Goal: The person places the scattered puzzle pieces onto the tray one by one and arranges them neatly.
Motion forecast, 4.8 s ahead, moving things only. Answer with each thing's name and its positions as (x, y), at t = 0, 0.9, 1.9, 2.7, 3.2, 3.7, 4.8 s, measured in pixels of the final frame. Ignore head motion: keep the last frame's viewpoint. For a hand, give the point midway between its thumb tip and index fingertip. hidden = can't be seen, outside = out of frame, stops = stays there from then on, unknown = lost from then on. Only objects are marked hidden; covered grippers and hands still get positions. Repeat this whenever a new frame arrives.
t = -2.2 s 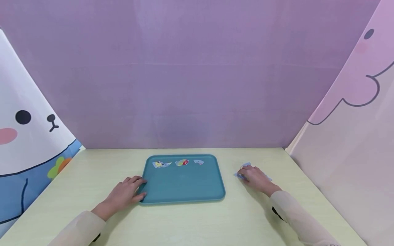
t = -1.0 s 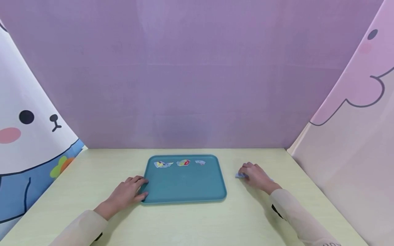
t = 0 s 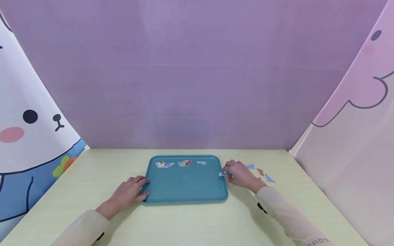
narrow light blue puzzle strip: (225, 174) (196, 179) (173, 179) (163, 174) (159, 174) stops
right hand: (224, 176) (196, 179) (173, 178) (162, 175) (158, 175) (156, 176) (168, 173)

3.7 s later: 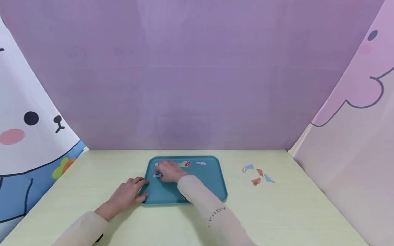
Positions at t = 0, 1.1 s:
right hand: (157, 177) (168, 174)

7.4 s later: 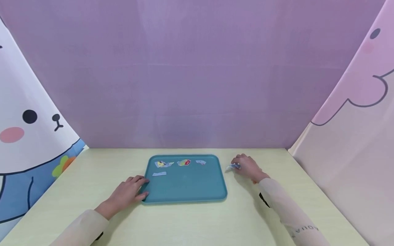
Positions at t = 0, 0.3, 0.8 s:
curved blue and cream puzzle piece: hidden (226, 167) (211, 171)

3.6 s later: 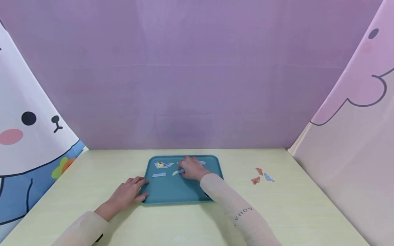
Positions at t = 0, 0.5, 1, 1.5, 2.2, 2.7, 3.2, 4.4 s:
right hand: (179, 172) (181, 171) (190, 172) (203, 172) (223, 174) (239, 179) (250, 180) (255, 184)

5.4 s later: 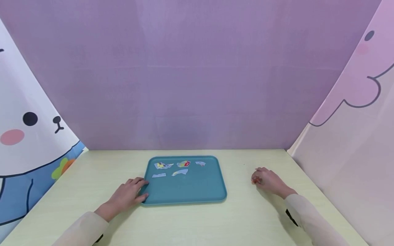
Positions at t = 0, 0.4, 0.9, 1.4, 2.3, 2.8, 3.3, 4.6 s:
wide orange patterned puzzle piece: (256, 180) (252, 179) (241, 178) (228, 176) (206, 172) (200, 171) stops
right hand: (254, 184) (249, 182) (239, 181) (225, 180) (203, 174) (198, 172) (196, 173) (201, 171)

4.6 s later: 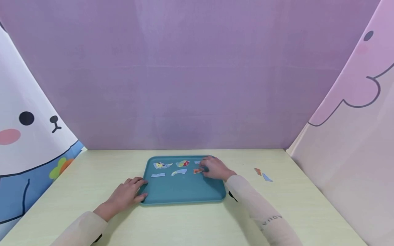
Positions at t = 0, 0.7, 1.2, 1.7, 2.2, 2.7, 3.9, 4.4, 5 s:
small tapered orange puzzle piece: (258, 172) (258, 172) (258, 172) (258, 171) (258, 171) (258, 171) (259, 170) (254, 169) (243, 170)
right hand: (200, 171) (216, 170) (230, 171) (243, 172) (254, 172) (257, 174) (256, 173) (252, 171) (241, 175)

